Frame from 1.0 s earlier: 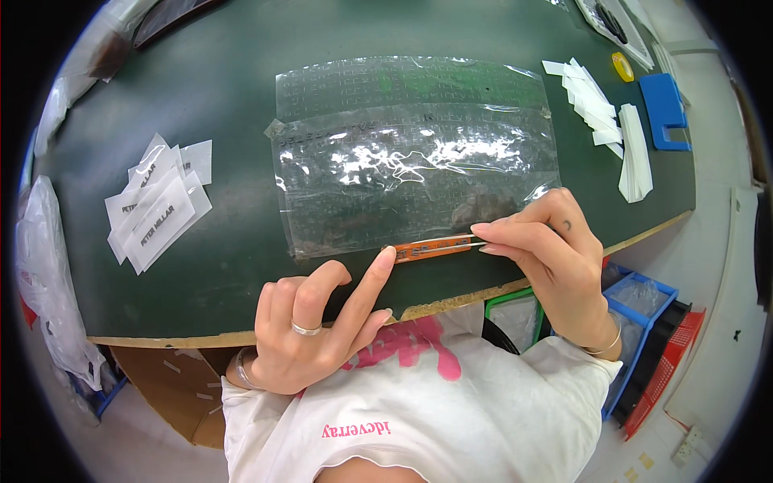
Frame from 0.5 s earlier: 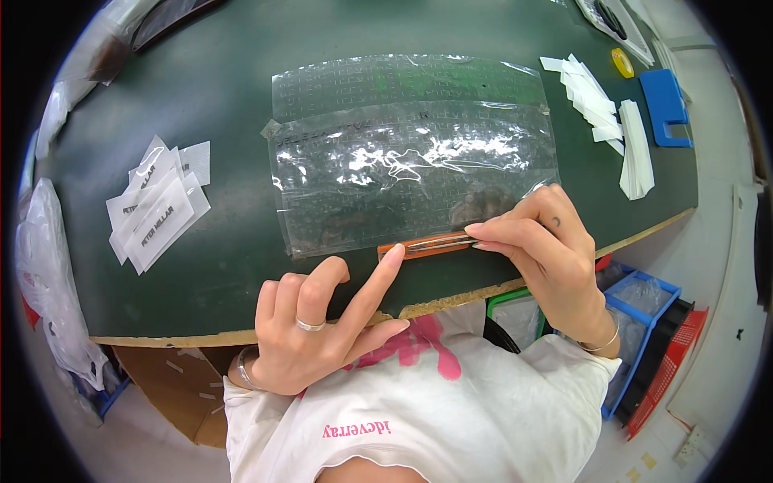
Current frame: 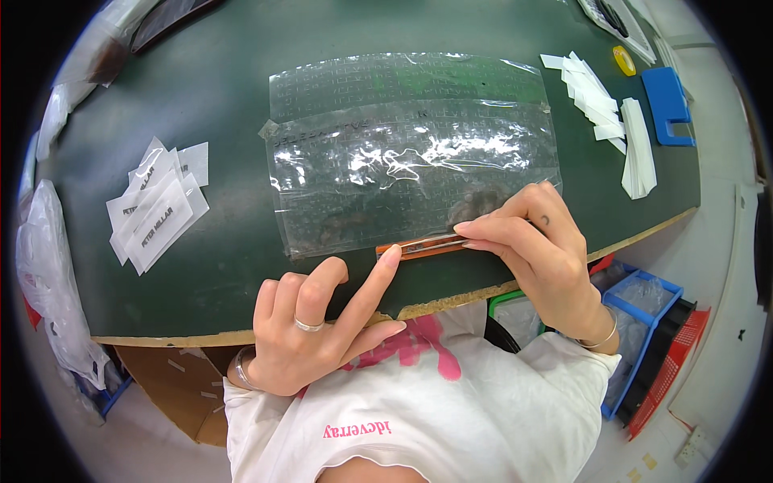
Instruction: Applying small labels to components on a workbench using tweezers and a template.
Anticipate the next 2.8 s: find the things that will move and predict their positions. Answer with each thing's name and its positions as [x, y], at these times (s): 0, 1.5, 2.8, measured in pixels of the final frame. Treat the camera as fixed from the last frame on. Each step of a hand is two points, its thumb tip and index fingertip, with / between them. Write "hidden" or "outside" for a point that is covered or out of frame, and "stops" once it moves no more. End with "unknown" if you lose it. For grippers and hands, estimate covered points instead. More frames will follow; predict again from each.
metal tweezers: [440, 243] [461, 233] [487, 142]
left hand: [402, 319]/[388, 254] [418, 324]/[407, 250] unknown
right hand: [481, 244]/[470, 223] [504, 232]/[490, 215] [533, 144]/[524, 131]

